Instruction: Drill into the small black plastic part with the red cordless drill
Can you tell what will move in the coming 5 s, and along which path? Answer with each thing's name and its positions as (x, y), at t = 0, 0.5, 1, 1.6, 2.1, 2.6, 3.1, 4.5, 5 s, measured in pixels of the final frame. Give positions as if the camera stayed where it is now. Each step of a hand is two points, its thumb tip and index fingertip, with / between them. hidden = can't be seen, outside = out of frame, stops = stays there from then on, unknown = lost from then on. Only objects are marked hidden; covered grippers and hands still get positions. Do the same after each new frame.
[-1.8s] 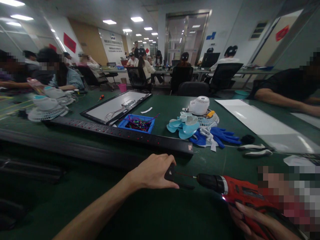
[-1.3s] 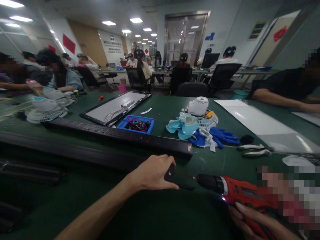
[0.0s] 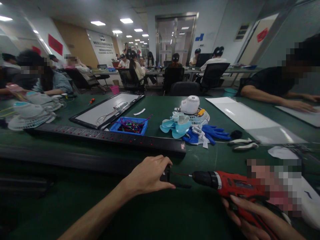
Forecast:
right hand: (227, 195)/(226, 209) (227, 195)/(217, 198) (228, 194)/(216, 197) (227, 197)/(218, 204) (227, 197)/(233, 217) (226, 198)/(231, 214) (223, 197)/(230, 216) (225, 195)/(223, 209) unknown

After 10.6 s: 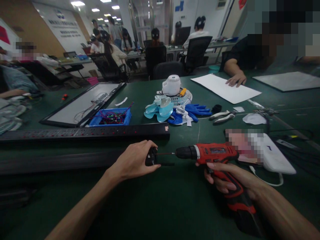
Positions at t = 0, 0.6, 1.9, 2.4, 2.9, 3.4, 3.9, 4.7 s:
red cordless drill: (216, 159) (216, 158) hidden hidden hidden (215, 156) (215, 157) (208, 159)
left hand: (158, 165)/(157, 149) (159, 166)/(156, 150) (165, 168)/(157, 149) (162, 168)/(157, 153) (161, 165)/(157, 151) (161, 168)/(159, 150) (158, 166)/(157, 152) (157, 166)/(157, 152)

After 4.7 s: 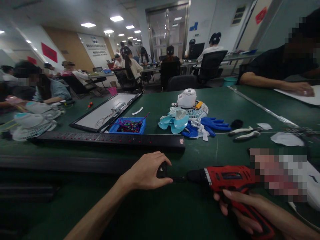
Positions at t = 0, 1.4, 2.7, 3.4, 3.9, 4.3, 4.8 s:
red cordless drill: (230, 183) (237, 182) (237, 181) (235, 181) stops
right hand: (221, 188)/(216, 198) (227, 190)/(229, 203) (226, 186)/(225, 197) (225, 187)/(232, 205) stops

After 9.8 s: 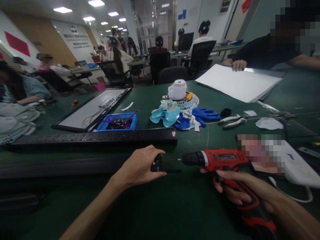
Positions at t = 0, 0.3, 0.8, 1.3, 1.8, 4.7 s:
left hand: (165, 174)/(166, 154) (163, 174)/(165, 156) (166, 173)/(161, 159) stops
right hand: (214, 169)/(205, 173) (215, 172)/(204, 172) (215, 173)/(205, 175) (217, 173)/(215, 186) (214, 173)/(221, 190) (211, 171)/(211, 182)

